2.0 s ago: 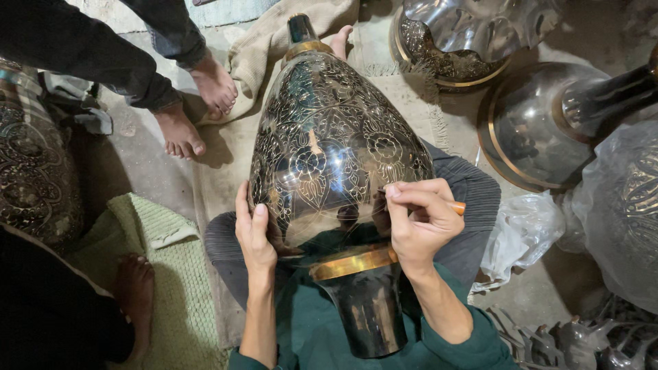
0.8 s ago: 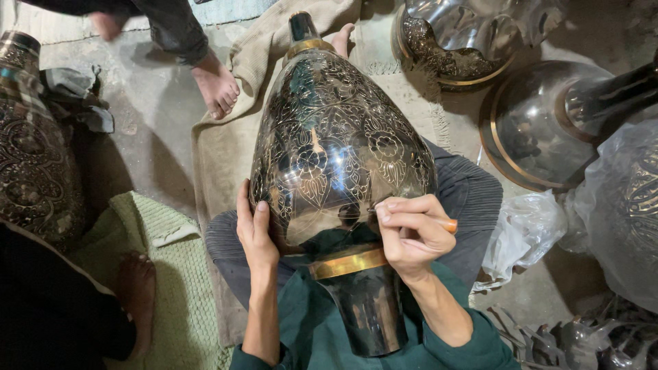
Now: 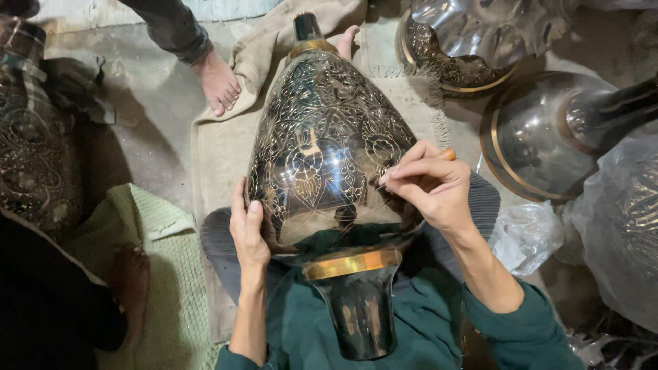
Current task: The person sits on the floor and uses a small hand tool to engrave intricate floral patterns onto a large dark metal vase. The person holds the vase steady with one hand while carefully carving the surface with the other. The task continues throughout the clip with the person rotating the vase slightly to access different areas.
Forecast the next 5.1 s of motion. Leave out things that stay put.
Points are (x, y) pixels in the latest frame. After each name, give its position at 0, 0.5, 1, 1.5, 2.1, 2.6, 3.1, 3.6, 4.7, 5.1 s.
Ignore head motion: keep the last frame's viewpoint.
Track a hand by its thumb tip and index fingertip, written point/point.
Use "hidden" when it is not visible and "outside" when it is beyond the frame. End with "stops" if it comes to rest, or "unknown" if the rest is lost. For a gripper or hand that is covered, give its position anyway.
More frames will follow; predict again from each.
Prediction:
engraving tool with orange handle: (416, 169) (417, 163) (413, 163) (412, 164) (408, 159) (408, 159) (405, 159) (413, 159) (376, 177) (375, 179)
right hand: (390, 183)/(393, 176) (388, 178)/(391, 176) (387, 183)/(391, 181) (384, 182)/(390, 181) (382, 183)/(387, 181) (387, 187)/(390, 185) (391, 190)/(396, 189) (388, 182)/(394, 179) (347, 190)/(345, 185) (343, 189)/(343, 188)

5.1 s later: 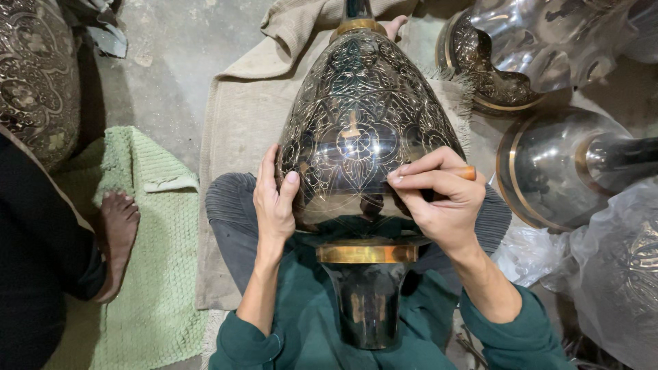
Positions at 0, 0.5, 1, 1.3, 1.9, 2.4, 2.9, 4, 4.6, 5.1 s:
engraving tool with orange handle: (431, 177) (431, 174) (428, 171) (428, 169) (427, 168) (428, 169) (429, 172) (425, 203) (422, 208) (419, 208)
right hand: (391, 181)/(396, 179) (392, 180)/(396, 181) (394, 182)/(397, 184) (397, 187)/(401, 190) (397, 191)/(400, 192) (402, 192)/(404, 194) (411, 196)/(413, 204) (385, 184)/(391, 189) stops

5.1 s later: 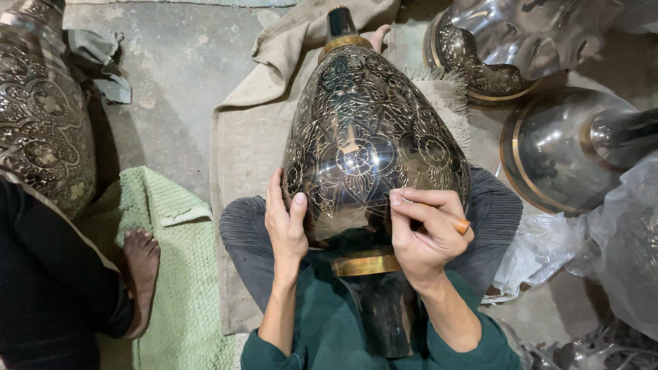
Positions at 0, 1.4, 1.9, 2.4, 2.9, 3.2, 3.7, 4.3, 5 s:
engraving tool with orange handle: (430, 211) (413, 220) (508, 211) (483, 236) (468, 247) (503, 215) (457, 200) (458, 206) (458, 213)
left hand: (301, 193)/(279, 168) (302, 191)/(278, 167) (260, 187)/(275, 169) (285, 159)/(314, 163) (279, 156)/(296, 159) (301, 174)/(280, 151) stops
right hand: (394, 194)/(398, 199) (376, 205)/(378, 212) (484, 206)/(497, 204) (468, 211)/(471, 197) (464, 223)/(447, 236) (483, 207)/(498, 185) (422, 191)/(432, 187) (422, 194)/(429, 195) (420, 199)/(428, 205)

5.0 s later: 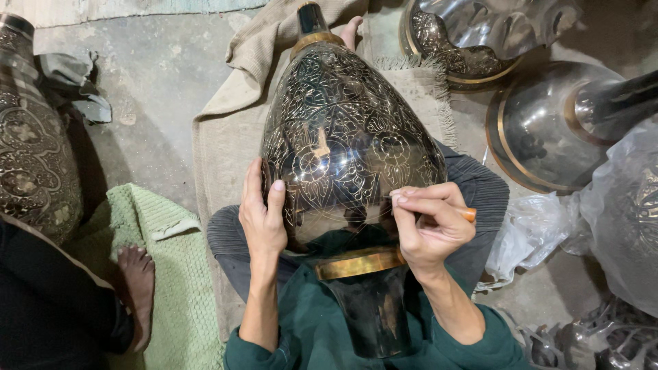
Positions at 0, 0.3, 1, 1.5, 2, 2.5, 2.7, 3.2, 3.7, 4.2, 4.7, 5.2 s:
engraving tool with orange handle: (434, 206) (433, 209) (423, 219) (436, 172) (426, 168) (425, 167) (424, 166) (426, 166) (424, 163) (420, 159) (430, 165) (472, 234)
right hand: (396, 195)/(402, 200) (395, 198)/(402, 203) (385, 211)/(389, 218) (408, 178)/(413, 180) (393, 177)/(399, 180) (393, 183)/(400, 185) (392, 181)/(399, 182) (392, 181)/(400, 183) (397, 191)/(405, 193) (406, 189)/(412, 191) (407, 186)/(415, 185) (453, 241)/(462, 242)

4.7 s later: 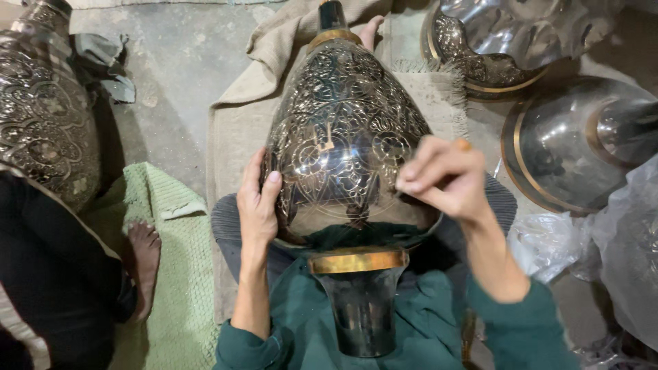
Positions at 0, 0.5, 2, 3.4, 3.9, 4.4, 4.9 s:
large dark engraved metal vase with gold bands: (351, 163) (351, 166) (366, 165) (358, 159) (356, 162) stops
engraving tool with orange handle: (432, 170) (470, 245) (468, 227) (448, 223) (422, 217) stops
left hand: (275, 173)/(262, 148) (327, 208)/(282, 160) (279, 171)/(295, 164) (279, 207)/(260, 177) (289, 206)/(267, 172) stops
right hand: (406, 189)/(414, 188) (451, 250)/(459, 252) (469, 191)/(463, 182) (410, 221)/(425, 202) (385, 207)/(392, 205) (386, 208)/(392, 210) (381, 204)/(388, 206)

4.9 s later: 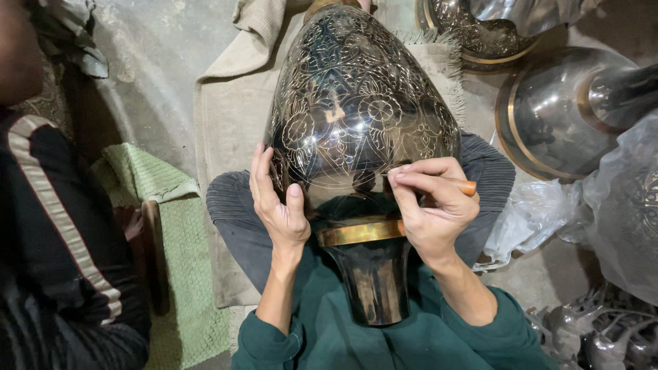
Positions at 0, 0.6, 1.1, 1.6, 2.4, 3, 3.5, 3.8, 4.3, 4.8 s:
engraving tool with orange handle: (432, 183) (428, 182) (426, 180) (429, 181) (426, 180) (427, 185) (426, 191) (426, 194) (428, 200) (429, 208)
right hand: (391, 175)/(400, 175) (390, 175)/(397, 177) (388, 176)/(393, 177) (389, 173)/(394, 177) (388, 180)/(393, 188) (391, 188)/(395, 195) (392, 191)/(397, 200) (391, 193)/(396, 201) (397, 202)/(400, 210) (396, 205)/(399, 215)

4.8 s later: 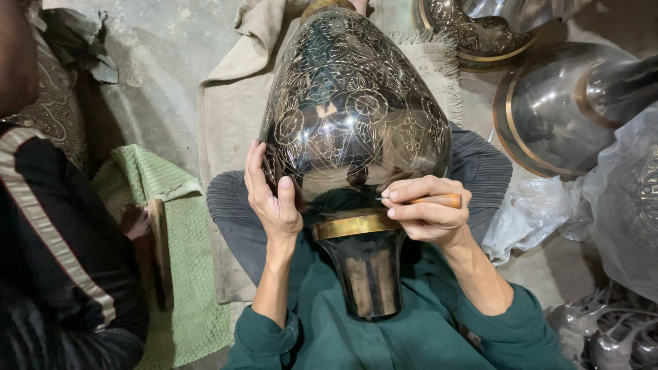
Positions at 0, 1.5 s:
engraving tool with orange handle: (419, 199) (433, 169)
right hand: (388, 198)/(390, 207) (395, 165)/(403, 169)

